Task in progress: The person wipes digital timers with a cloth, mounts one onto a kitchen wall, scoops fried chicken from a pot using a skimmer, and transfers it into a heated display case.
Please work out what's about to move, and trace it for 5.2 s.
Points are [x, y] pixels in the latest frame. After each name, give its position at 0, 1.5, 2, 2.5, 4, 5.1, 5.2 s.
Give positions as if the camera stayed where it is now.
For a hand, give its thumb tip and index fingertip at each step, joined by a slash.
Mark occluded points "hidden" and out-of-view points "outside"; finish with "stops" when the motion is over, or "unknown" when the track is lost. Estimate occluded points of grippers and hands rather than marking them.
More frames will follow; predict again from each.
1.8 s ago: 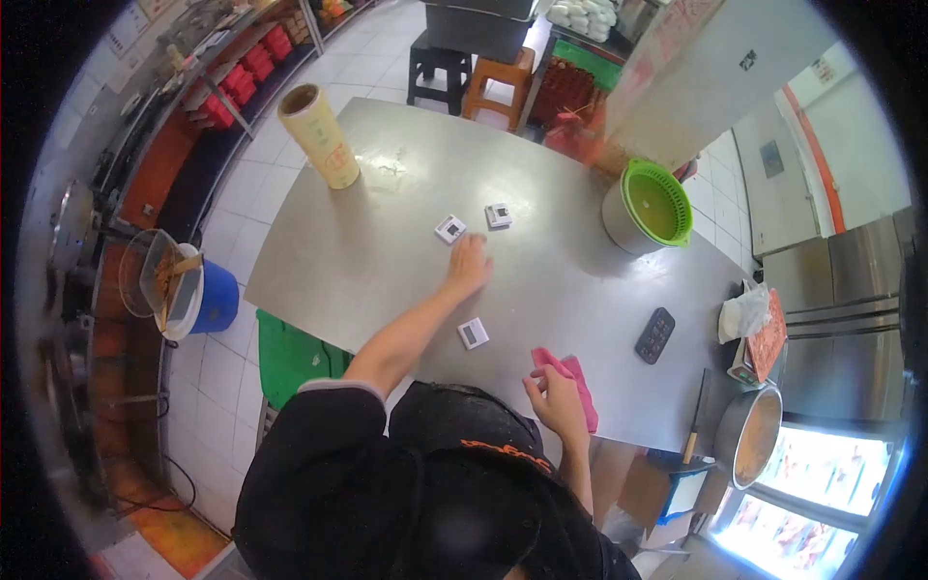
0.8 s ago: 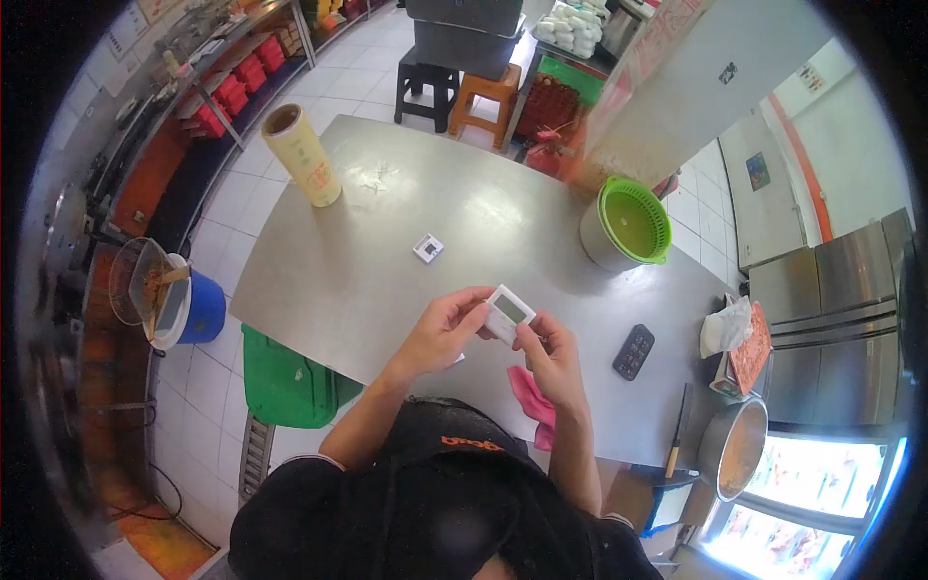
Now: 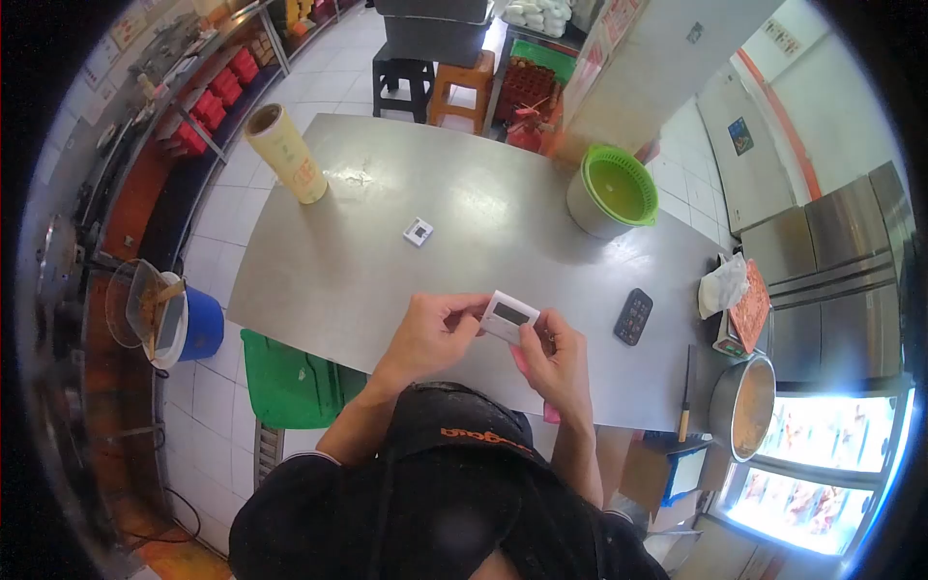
white digital timer: [509, 318] [502, 314] [515, 312] [522, 302] [504, 296] stops
left hand: [479, 318]/[489, 297] [485, 326]/[475, 315] [492, 329]/[487, 319] [493, 311]/[488, 287] [474, 299]/[473, 287] stops
right hand: [525, 328]/[528, 333] [501, 340]/[517, 343] [521, 328]/[530, 336] [535, 315]/[537, 328] [516, 313]/[521, 324] [511, 321]/[526, 318] [505, 322]/[523, 320]

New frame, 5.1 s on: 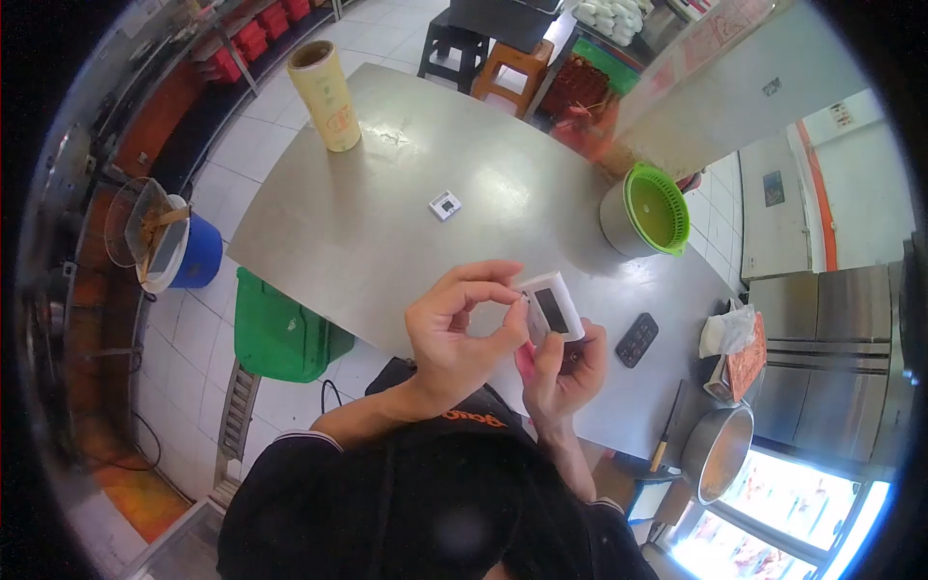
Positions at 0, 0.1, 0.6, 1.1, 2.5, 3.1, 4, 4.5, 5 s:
white digital timer: [550, 309] [546, 308] [543, 304] [547, 305] [539, 311] [546, 312] [534, 330] [535, 317] [530, 315]
right hand: [546, 333]/[560, 332] [538, 332]/[557, 334] [536, 327]/[554, 327] [541, 326]/[557, 327] [530, 330]/[538, 323] [543, 333]/[538, 314] [543, 328]/[530, 308] stops

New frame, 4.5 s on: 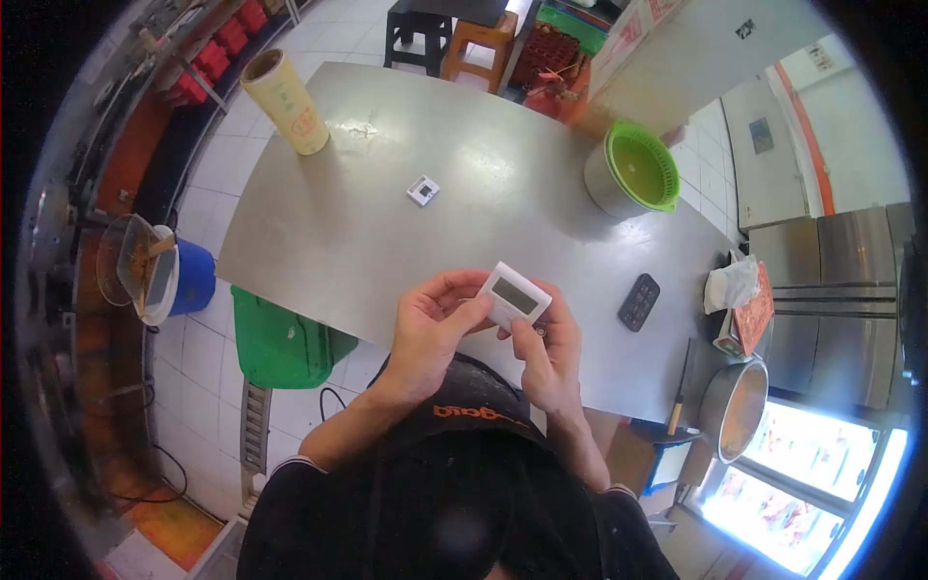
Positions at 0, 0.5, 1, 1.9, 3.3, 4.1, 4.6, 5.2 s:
white digital timer: [442, 295] [442, 295] [442, 295] [453, 302] [493, 330] [501, 305] [506, 322] [508, 302]
white digital timer: [512, 297] [507, 294] [390, 285] stops
left hand: [483, 298]/[490, 279] [483, 297]/[485, 279] [383, 290]/[380, 286] [433, 304]/[445, 294] [460, 334]/[460, 306] [443, 271]/[464, 255] [453, 288]/[461, 286] [469, 291]/[482, 291]
right hand: [515, 320]/[516, 284] [519, 316]/[510, 281] [471, 330]/[484, 319] [473, 301]/[457, 308] [500, 351]/[493, 327] [504, 317]/[497, 310] [509, 323]/[511, 336] [516, 310]/[512, 321]

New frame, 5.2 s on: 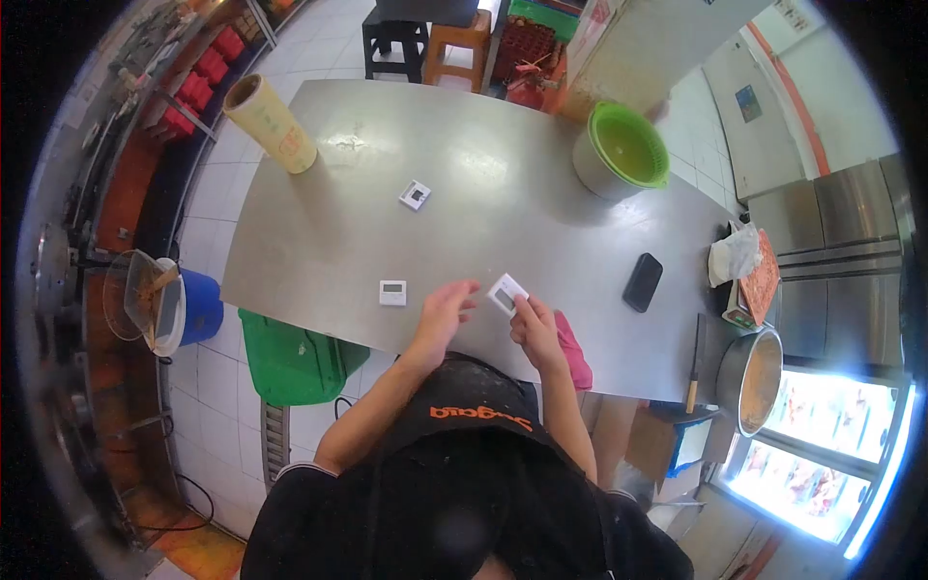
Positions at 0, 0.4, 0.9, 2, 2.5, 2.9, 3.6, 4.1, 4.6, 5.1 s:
white digital timer: [508, 294] [515, 308] [525, 302] [521, 271] [534, 248] [526, 240] [521, 250] [530, 238] [520, 292] [527, 276]
left hand: [467, 287]/[480, 286] [447, 297]/[453, 295] [453, 287]/[458, 284] [470, 280]/[472, 275] [524, 263]/[521, 241] [518, 250]/[514, 230] [507, 249]/[505, 235] [507, 253]/[506, 235] [434, 231]/[434, 228] [471, 258]/[472, 250]
right hand: [517, 301]/[513, 312] [523, 314]/[527, 327] [532, 302]/[528, 318] [524, 275]/[535, 281] [539, 258]/[555, 259] [533, 253]/[550, 252] [524, 259]/[542, 261] [539, 247]/[558, 256] [529, 289]/[528, 304] [535, 281]/[530, 286]

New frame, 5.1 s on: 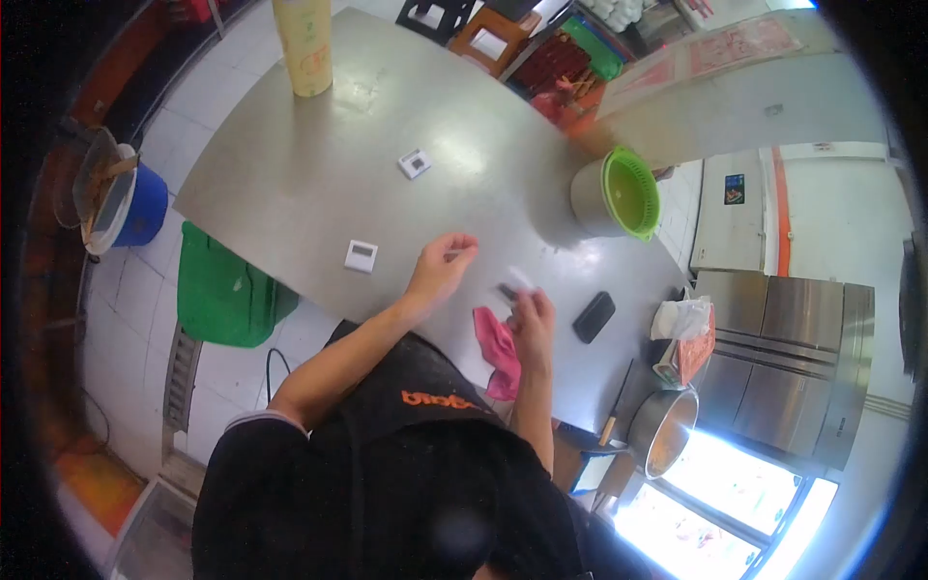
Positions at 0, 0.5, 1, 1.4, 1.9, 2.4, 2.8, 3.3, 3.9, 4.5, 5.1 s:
white digital timer: [515, 284] [600, 259] [615, 246] [591, 259] [555, 256] [488, 303] [479, 298] [497, 280] [493, 276] [532, 275] [660, 412]
left hand: [472, 250]/[472, 242] [583, 278]/[597, 234] [596, 263]/[595, 220] [458, 185]/[537, 185] [485, 140]/[588, 152] [392, 202]/[412, 207] [414, 221]/[419, 224] [413, 232]/[419, 235] [455, 270]/[456, 268] [525, 297]/[527, 270] [538, 148]/[650, 190]
right hand: [522, 291]/[514, 294] [606, 279]/[605, 281] [610, 265]/[617, 246] [549, 298]/[551, 285] [563, 274]/[560, 257] [488, 296]/[484, 303] [487, 299]/[488, 310] [497, 289]/[499, 293] [497, 284]/[501, 288] [537, 293]/[530, 299] [668, 387]/[627, 383]

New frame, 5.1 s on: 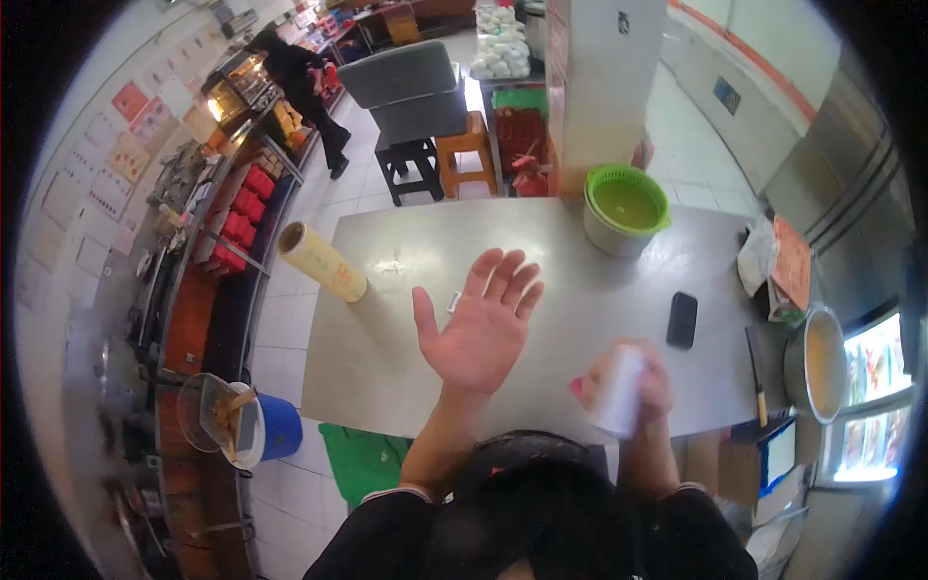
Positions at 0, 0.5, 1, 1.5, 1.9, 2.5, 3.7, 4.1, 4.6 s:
white digital timer: [619, 389] [520, 345] [533, 342] [532, 340] [534, 343] [532, 346] [551, 327] [552, 334] [549, 340]
left hand: [414, 290]/[496, 248] [430, 303]/[498, 273] [496, 343]/[518, 308] [509, 363]/[505, 315] [515, 369]/[508, 321] [515, 367]/[505, 323] [522, 350]/[535, 314] [531, 344]/[531, 312] [531, 340]/[529, 309]
right hand: [595, 367]/[575, 383] [534, 350]/[540, 346] [544, 349]/[543, 346] [544, 343]/[545, 348] [549, 342]/[544, 355] [546, 346]/[545, 360] [560, 336]/[580, 345] [556, 349]/[580, 349] [548, 349]/[562, 344]

